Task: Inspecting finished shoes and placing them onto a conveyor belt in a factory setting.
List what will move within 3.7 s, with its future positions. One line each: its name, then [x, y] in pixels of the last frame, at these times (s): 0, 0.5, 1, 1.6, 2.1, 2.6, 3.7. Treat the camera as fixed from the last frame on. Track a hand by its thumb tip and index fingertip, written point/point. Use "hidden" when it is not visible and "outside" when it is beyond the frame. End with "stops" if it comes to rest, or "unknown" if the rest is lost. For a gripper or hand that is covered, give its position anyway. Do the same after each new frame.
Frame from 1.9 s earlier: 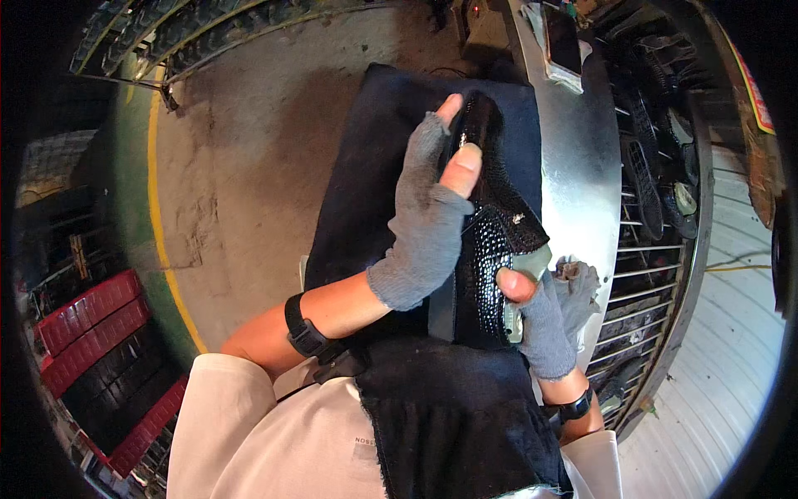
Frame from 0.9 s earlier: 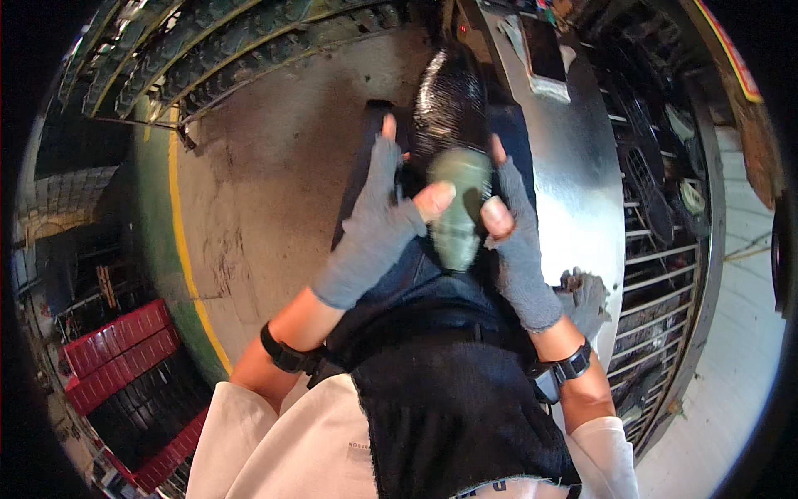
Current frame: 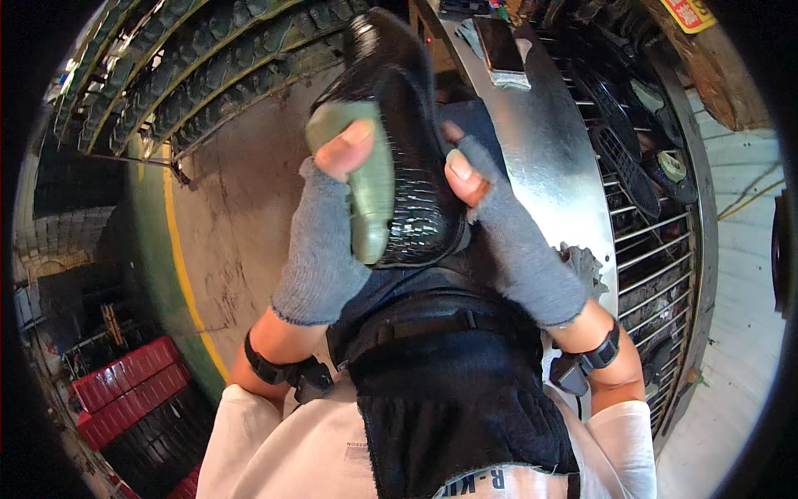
glossy black shoe on green last: [393, 150] [472, 124] [659, 255] [653, 315] stops
black rubber sole: [626, 171] [626, 171] [626, 171] [624, 170] [444, 165] [435, 180] [431, 169]
glossy black shoe upper on green last: [673, 175] [673, 175] [673, 175] [673, 175] [673, 175] [659, 213] [522, 183]
left hand: [347, 119]/[407, 111] [436, 195]/[407, 111] [432, 195]/[450, 196] [414, 182]/[423, 185] [437, 160]/[441, 159] [425, 181]/[416, 160] [429, 89]/[449, 90]
right hand: [478, 146]/[437, 134] [536, 119]/[484, 105] [660, 284]/[656, 273] [607, 177]/[621, 144] [676, 177]/[662, 192] [674, 211]/[663, 205] [563, 182]/[511, 193]

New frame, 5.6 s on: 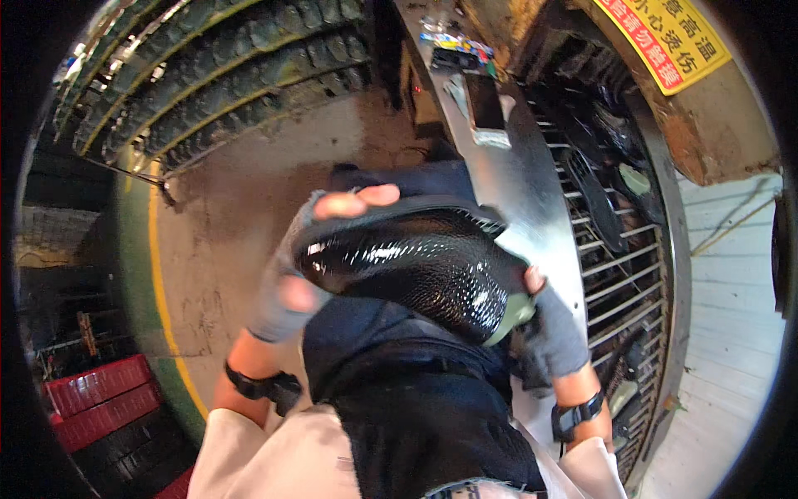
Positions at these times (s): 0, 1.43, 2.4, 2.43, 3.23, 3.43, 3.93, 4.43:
black rubber sole: [418, 208] [414, 362] [461, 227] [455, 234] [423, 177] [406, 167] [391, 297] [386, 255]
glossy black shoe upper on green last: [418, 268] [444, 351] [414, 236] [409, 243] [425, 243] [409, 247] [403, 267] [399, 216]
left hand: [293, 300]/[362, 190] [419, 286]/[429, 316] [385, 167]/[429, 184] [374, 175]/[424, 189] [398, 259]/[397, 209] [390, 256]/[381, 211] [389, 123]/[427, 176] [401, 176]/[380, 137]
right hand: [531, 268]/[508, 263] [433, 419]/[452, 319] [369, 408]/[369, 343] [369, 407]/[364, 349] [409, 267]/[432, 156] [409, 268]/[430, 185] [465, 245]/[413, 256] [448, 241]/[429, 237]

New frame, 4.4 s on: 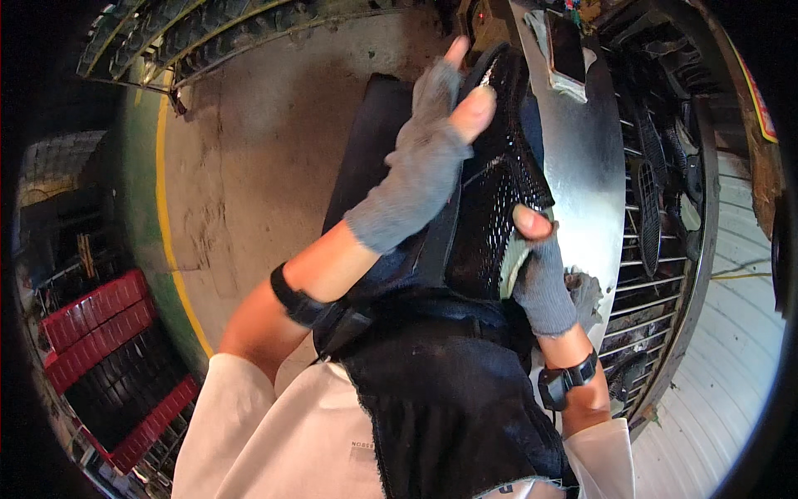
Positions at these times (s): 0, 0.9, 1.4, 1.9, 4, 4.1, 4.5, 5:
black rubber sole: [443, 212] [535, 151] [566, 129] [641, 331] hidden hidden hidden hidden
glossy black shoe upper on green last: [496, 187] [492, 135] [557, 110] [660, 343] [627, 391] stops
black rubber sole: [648, 215] [648, 215] [648, 215] [648, 215] [460, 241] [449, 249] [450, 221] [439, 203]
glossy black shoe upper on green last: [690, 218] [690, 218] [690, 218] [690, 218] [570, 264] [554, 268] [551, 270] [500, 235]
left hand: [495, 125]/[464, 64] [436, 110]/[501, 107] [503, 217]/[523, 118] [483, 219]/[494, 211] [552, 167]/[547, 132] [551, 163]/[548, 131] [537, 161]/[532, 124] [466, 58]/[540, 77]
right hand: [517, 212]/[488, 195] [580, 193]/[537, 119] [539, 207]/[530, 137] [639, 341]/[639, 332] [577, 295]/[557, 232] [580, 292]/[540, 227] [577, 272]/[525, 254] [541, 231]/[485, 210]

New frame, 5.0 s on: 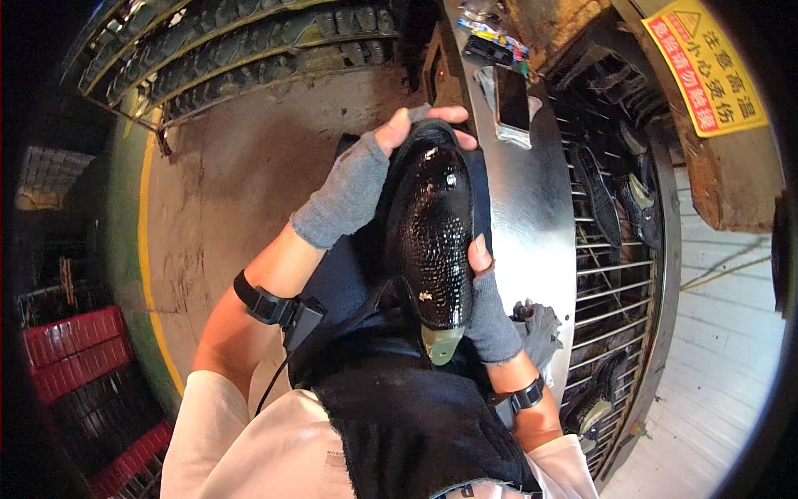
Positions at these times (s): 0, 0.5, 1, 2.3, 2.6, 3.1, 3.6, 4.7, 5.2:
black rubber sole: [393, 231] [393, 227] [397, 234] [453, 235] [447, 240] [419, 333] [459, 265] [496, 200] [468, 129]
glossy black shoe upper on green last: [434, 237] [441, 232] [444, 258] [497, 259] [501, 262] [474, 331] [501, 246] [435, 247] [441, 241]
left hand: [394, 98]/[459, 107] [415, 107]/[479, 127] [449, 280]/[466, 161] [452, 224]/[456, 196] [437, 257]/[444, 210] [445, 261]/[440, 291] [440, 186]/[461, 209] [351, 207]/[413, 175] [404, 229]/[383, 175]
right hand: [475, 236]/[430, 230] [484, 236]/[437, 231] [475, 275]/[427, 262] [466, 292]/[483, 220] [442, 300]/[475, 226] [425, 404]/[464, 307] [547, 214]/[480, 220] [401, 274]/[470, 169] [459, 251]/[459, 178]

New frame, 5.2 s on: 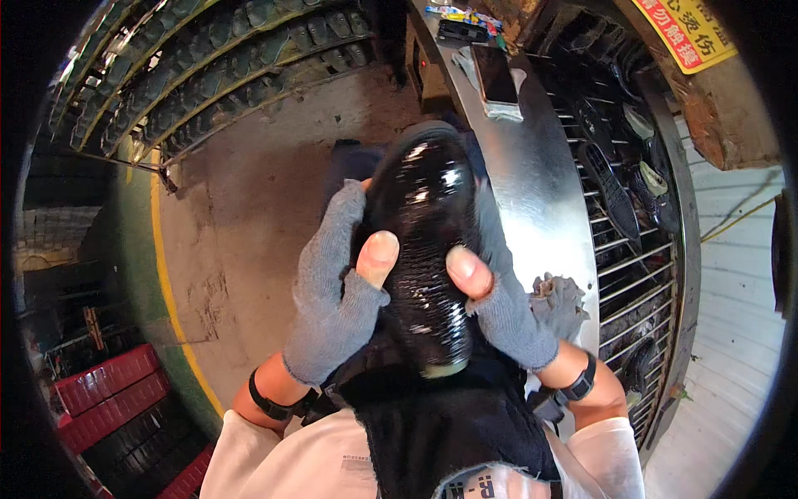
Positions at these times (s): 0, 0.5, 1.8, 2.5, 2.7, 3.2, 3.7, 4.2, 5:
black rubber sole: [430, 128] [398, 293] [429, 144] [553, 224] [621, 313] hidden hidden hidden hidden
glossy black shoe upper on green last: [424, 249] [437, 263] [385, 166] [582, 237] [637, 317] [636, 348] stops
black rubber sole: [610, 190] [610, 190] [610, 190] [610, 190] [610, 190] [654, 208] [494, 196] [431, 216] [409, 249]
glossy black shoe upper on green last: [656, 193] [656, 193] [656, 193] [656, 193] [656, 193] [656, 193] [656, 193] [655, 204] [455, 229]
left hand: [392, 240]/[371, 186] [398, 177]/[410, 139] [355, 190]/[412, 162] [456, 216]/[474, 209] [440, 248]/[451, 228] [426, 233]/[434, 226] [472, 210]/[479, 180] [420, 233]/[419, 215] [394, 151]/[441, 123]
right hand: [452, 252]/[446, 175] [484, 279]/[441, 267] [459, 196]/[446, 155] [605, 222]/[574, 211] [649, 319]/[648, 310] [600, 224]/[606, 224] [618, 183]/[606, 182] [646, 193]/[649, 201] [513, 251]/[455, 238]

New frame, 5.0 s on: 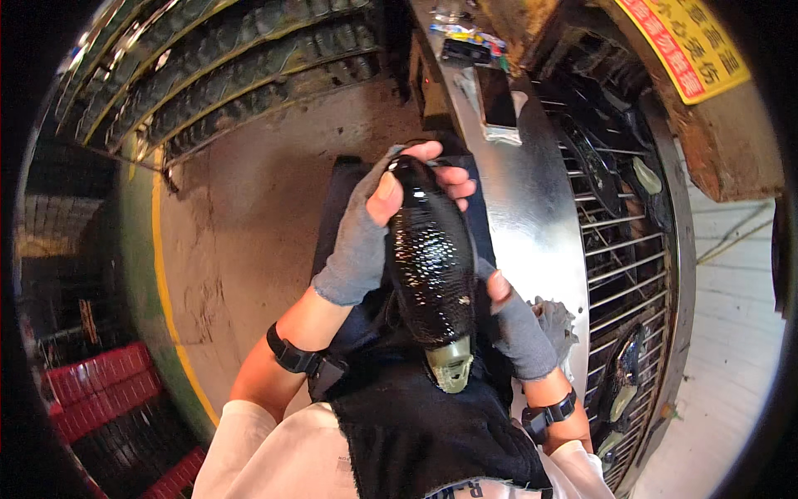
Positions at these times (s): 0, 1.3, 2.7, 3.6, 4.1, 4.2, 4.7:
black rubber sole: [397, 268] [378, 264] [426, 279] [395, 357] [357, 334] [385, 312] [440, 246]
glossy black shoe upper on green last: [430, 262] [432, 255] [480, 275] [445, 365] [428, 319] [452, 289] [394, 254]
left hand: [384, 174]/[433, 143] [379, 143]/[453, 138] [438, 236]/[449, 207] [414, 275]/[425, 317] [393, 225]/[423, 275] [387, 209]/[421, 253] [341, 197]/[410, 202]
right hand: [499, 271]/[445, 254] [489, 245]/[435, 249] [467, 309]/[473, 233] [424, 411]/[450, 325] [451, 350]/[438, 281] [519, 240]/[454, 252] [372, 410]/[378, 360]

